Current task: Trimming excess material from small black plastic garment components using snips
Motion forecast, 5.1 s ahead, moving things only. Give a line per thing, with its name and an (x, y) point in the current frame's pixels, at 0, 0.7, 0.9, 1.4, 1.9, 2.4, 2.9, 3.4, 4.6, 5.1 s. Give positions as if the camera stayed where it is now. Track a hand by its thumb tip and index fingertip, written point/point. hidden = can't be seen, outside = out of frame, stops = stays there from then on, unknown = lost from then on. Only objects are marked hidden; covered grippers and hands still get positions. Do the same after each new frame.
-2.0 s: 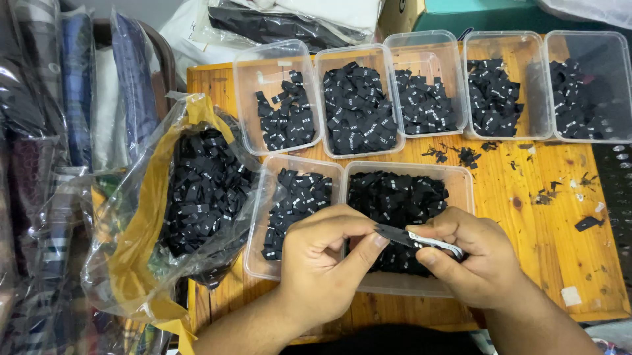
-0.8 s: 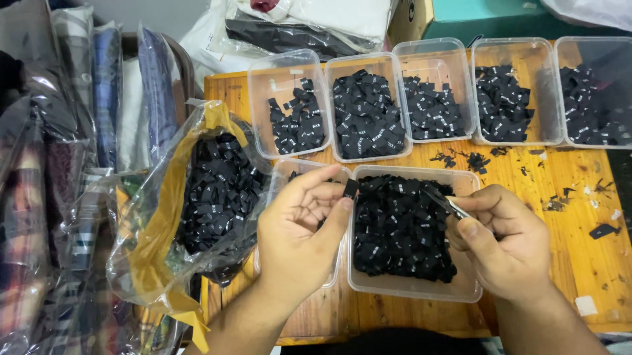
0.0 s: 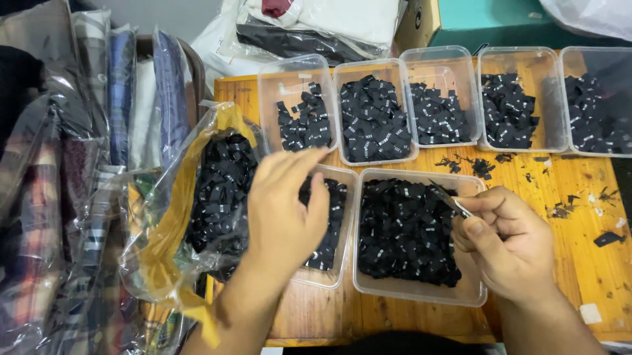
thread snips with black and white handle: (455, 205) (459, 200) (450, 198) (480, 180) (479, 178) (480, 193) (476, 196) (458, 234) (454, 251) (475, 226)
small clear plastic tub of black labels: (318, 225) (312, 228) (316, 231) (320, 238) (320, 231) stops
small black garment label: hidden hidden hidden hidden hidden hidden (436, 217) (402, 232) (382, 215) (314, 226)
left hand: (319, 173)/(326, 147) (318, 183)/(317, 154) (322, 191)/(319, 163) (329, 206)/(315, 181) (380, 195)/(363, 214) (389, 196)/(391, 204) (417, 219)/(435, 218) (402, 240)/(390, 215) (381, 228)/(388, 217) (328, 218)/(341, 216)
right hand: (471, 223)/(464, 210) (466, 214)/(466, 202) (451, 208)/(453, 194) (486, 187)/(484, 179) (486, 186)/(484, 178) (482, 203)/(484, 188) (482, 208)/(480, 191) (467, 244)/(455, 228) (464, 260)/(447, 246) (488, 232)/(480, 218)

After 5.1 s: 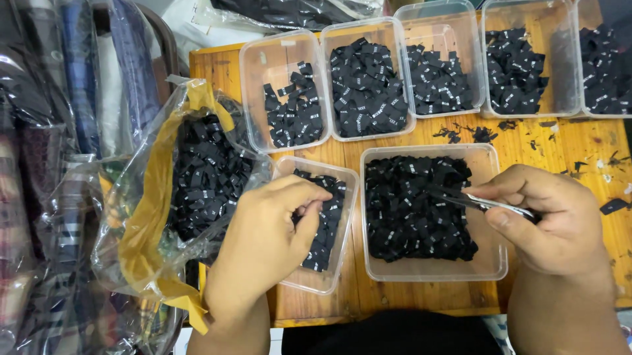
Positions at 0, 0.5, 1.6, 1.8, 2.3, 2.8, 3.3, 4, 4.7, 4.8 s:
thread snips with black and white handle: (476, 202) (482, 177) (480, 188) (479, 186) (484, 191) (475, 199) (459, 209) (446, 218) (440, 221) (440, 221)
small black garment label: hidden hidden hidden hidden (447, 220) (426, 229) (403, 202) (402, 208) stops
left hand: (314, 204)/(329, 200) (353, 208)/(363, 195) (405, 197)/(399, 204) (406, 195)/(402, 204) (455, 229)/(457, 209) (434, 241)/(415, 233) (402, 213)/(404, 204) (401, 217)/(401, 214) stops
right hand: (490, 208)/(481, 194) (500, 186)/(490, 173) (493, 201)/(483, 183) (490, 199)/(482, 181) (495, 201)/(484, 185) (489, 210)/(475, 192) (473, 218)/(457, 201) (456, 227)/(447, 215) (447, 232)/(438, 215) (446, 234)/(439, 215)

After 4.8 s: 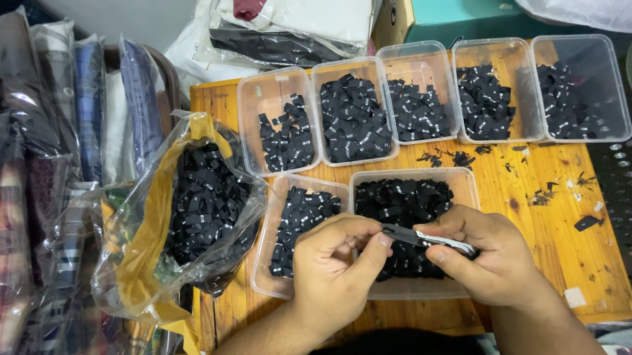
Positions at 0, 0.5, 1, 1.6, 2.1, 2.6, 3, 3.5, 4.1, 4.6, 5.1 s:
thread snips with black and white handle: (425, 239) (423, 239) (423, 240) (424, 243) (424, 244) (424, 246) (424, 248) (425, 248) (451, 215) (461, 206) (454, 214)
small black garment label: (385, 229) (384, 229) (384, 229) (385, 231) (385, 233) (385, 236) (385, 239) (386, 239) (384, 223) (379, 221) (386, 211)
left hand: (385, 235)/(385, 235) (387, 235)/(384, 235) (385, 236)/(385, 236) (386, 236)/(386, 236) (385, 237)/(384, 240) (387, 240)/(387, 243) (390, 244)/(386, 245) (390, 244)/(388, 246) (380, 233)/(386, 221) (378, 233)/(372, 232) (384, 234)/(392, 223)
right hand: (431, 250)/(424, 233) (431, 252)/(421, 233) (431, 253)/(421, 234) (432, 256)/(424, 235) (430, 258)/(422, 235) (429, 261)/(421, 235) (430, 261)/(422, 237) (429, 263)/(423, 237) (461, 229)/(452, 210) (478, 224)/(469, 207) (471, 229)/(460, 211)

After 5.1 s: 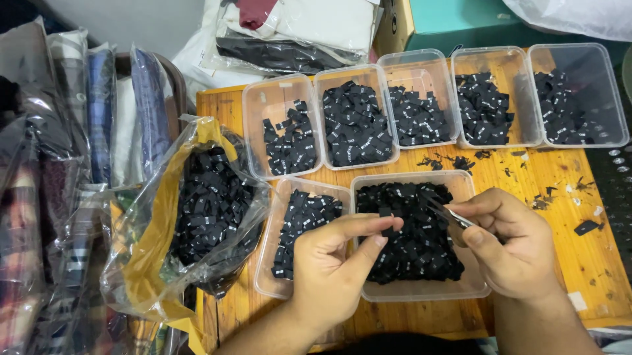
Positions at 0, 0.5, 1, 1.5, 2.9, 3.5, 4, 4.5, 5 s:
thread snips with black and white handle: (452, 216) (451, 219) (446, 229) (432, 237) (464, 203) (432, 239) (439, 237) (517, 126) (523, 135)
small black garment label: (385, 212) (382, 221) (392, 226) (389, 227) (410, 252) (404, 240) (411, 241) hidden hidden
left hand: (383, 235)/(392, 223) (384, 237)/(389, 235) (387, 233)/(393, 215) (379, 231)/(383, 228) (402, 250)/(408, 251) (399, 246)/(398, 240) (412, 251)/(407, 233) (412, 244)/(417, 243) (392, 234)/(398, 233)
right hand: (470, 230)/(458, 214) (467, 231)/(457, 214) (455, 241)/(446, 223) (438, 248)/(431, 228) (484, 219)/(461, 196) (447, 252)/(425, 234) (419, 243)/(418, 239) (505, 128)/(501, 128) (509, 138)/(508, 126)

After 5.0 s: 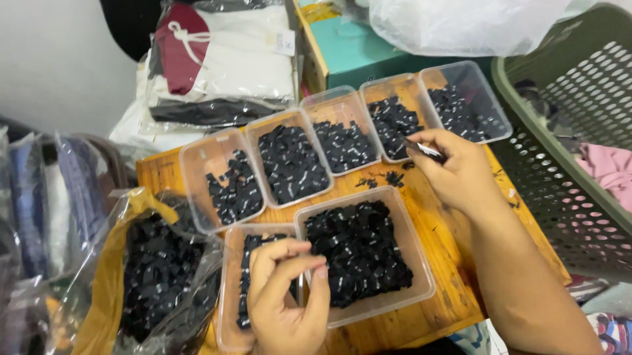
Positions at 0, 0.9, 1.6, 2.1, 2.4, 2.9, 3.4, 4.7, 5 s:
thread snips with black and white handle: (422, 148) (350, 248) (351, 290) (364, 245) (368, 240) (378, 226) (385, 228) (359, 245) (359, 250)
small black garment label: hidden hidden hidden (335, 257) (335, 261) (332, 266) (327, 272) (314, 260) (312, 256)
left hand: (317, 262)/(322, 260) (278, 266)/(280, 266) (275, 270)/(278, 267) (317, 265)/(315, 246) (329, 268)/(329, 255) (332, 269)/(328, 256) (345, 279)/(329, 257) (315, 267)/(311, 261) (310, 265)/(309, 256)
right hand: (411, 152)/(408, 142) (364, 254)/(339, 236) (356, 288)/(330, 288) (350, 262)/(345, 259) (351, 261)/(343, 256) (360, 243)/(351, 240) (362, 244)/(354, 243) (368, 254)/(358, 246) (370, 258)/(359, 250)

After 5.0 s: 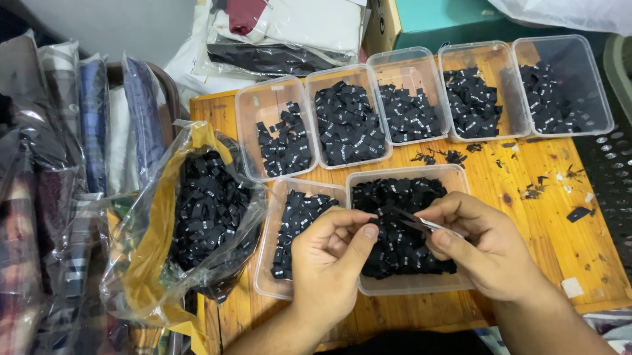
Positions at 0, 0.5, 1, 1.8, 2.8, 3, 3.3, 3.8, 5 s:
thread snips with black and white handle: (423, 224) (412, 237) (413, 241) (412, 243) (411, 243) (412, 243) (411, 243) (411, 244) (420, 235)
small black garment label: (375, 220) (380, 226) (382, 229) (382, 231) (377, 230) (377, 231) (376, 231) (377, 230) (382, 230)
left hand: (372, 228)/(373, 220) (377, 234)/(376, 227) (379, 238)/(376, 231) (379, 240)/(377, 235) (376, 239)/(373, 236) (376, 241)/(375, 239) (376, 240)/(377, 238) (376, 240)/(377, 238) (379, 243)/(370, 219)
right hand: (436, 234)/(421, 223) (421, 248)/(409, 230) (421, 254)/(411, 236) (419, 254)/(409, 237) (416, 253)/(409, 239) (414, 255)/(410, 241) (414, 254)/(409, 238) (415, 254)/(409, 238) (427, 244)/(419, 237)

